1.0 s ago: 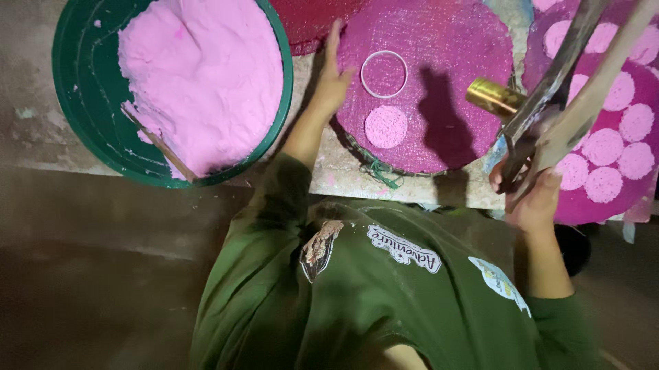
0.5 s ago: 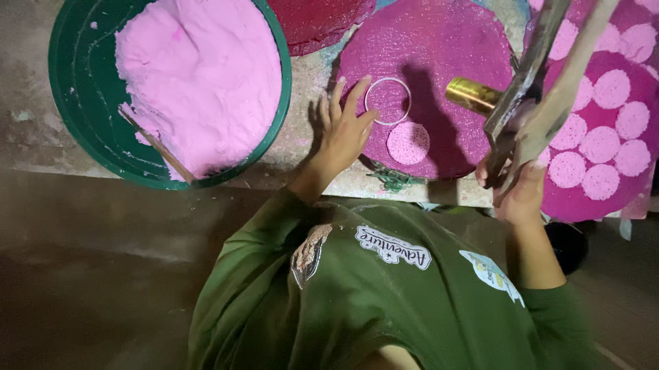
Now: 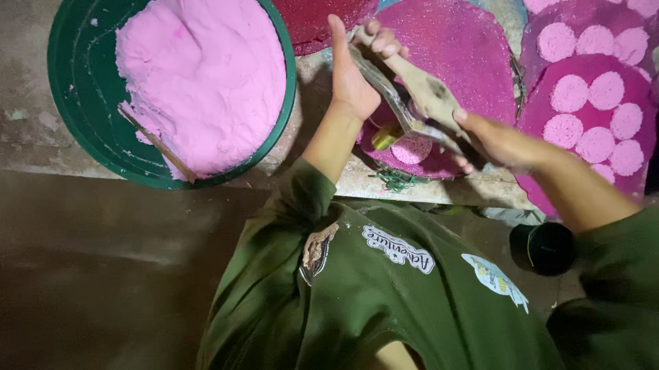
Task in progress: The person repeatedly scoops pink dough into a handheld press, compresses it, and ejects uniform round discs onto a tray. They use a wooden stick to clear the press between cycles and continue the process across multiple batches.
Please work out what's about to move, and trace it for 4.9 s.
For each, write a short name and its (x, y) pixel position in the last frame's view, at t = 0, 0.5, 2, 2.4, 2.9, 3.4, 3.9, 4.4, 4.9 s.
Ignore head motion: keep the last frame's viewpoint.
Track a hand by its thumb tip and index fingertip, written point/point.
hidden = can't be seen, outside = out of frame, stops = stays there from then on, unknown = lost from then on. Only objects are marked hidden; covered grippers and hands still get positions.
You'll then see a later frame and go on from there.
wooden dough press with brass cylinder: (417, 101) (400, 95) (301, 242) (217, 217) (14, 93) (30, 106) (11, 101) (109, 86) (88, 105)
flat wooden stick: (159, 144) (159, 144) (159, 144) (159, 144) (159, 144) (165, 126) (174, 102) (110, 74) (95, 55)
left hand: (329, 24)/(372, 31) (307, 33)/(335, 55) (302, 237)/(297, 208) (179, 190)/(198, 168) (64, 123)/(76, 115) (67, 106)/(45, 92) (49, 104)/(17, 93) (151, 99)/(82, 48) (132, 113)/(109, 80)
right hand: (457, 114)/(452, 149) (429, 105)/(440, 124) (348, 234)/(366, 194) (286, 204)/(293, 179) (99, 28)/outside (140, 88)/(146, 88) (181, 116)/(183, 107) (137, 61)/(133, 61) (124, 20)/(132, 24)

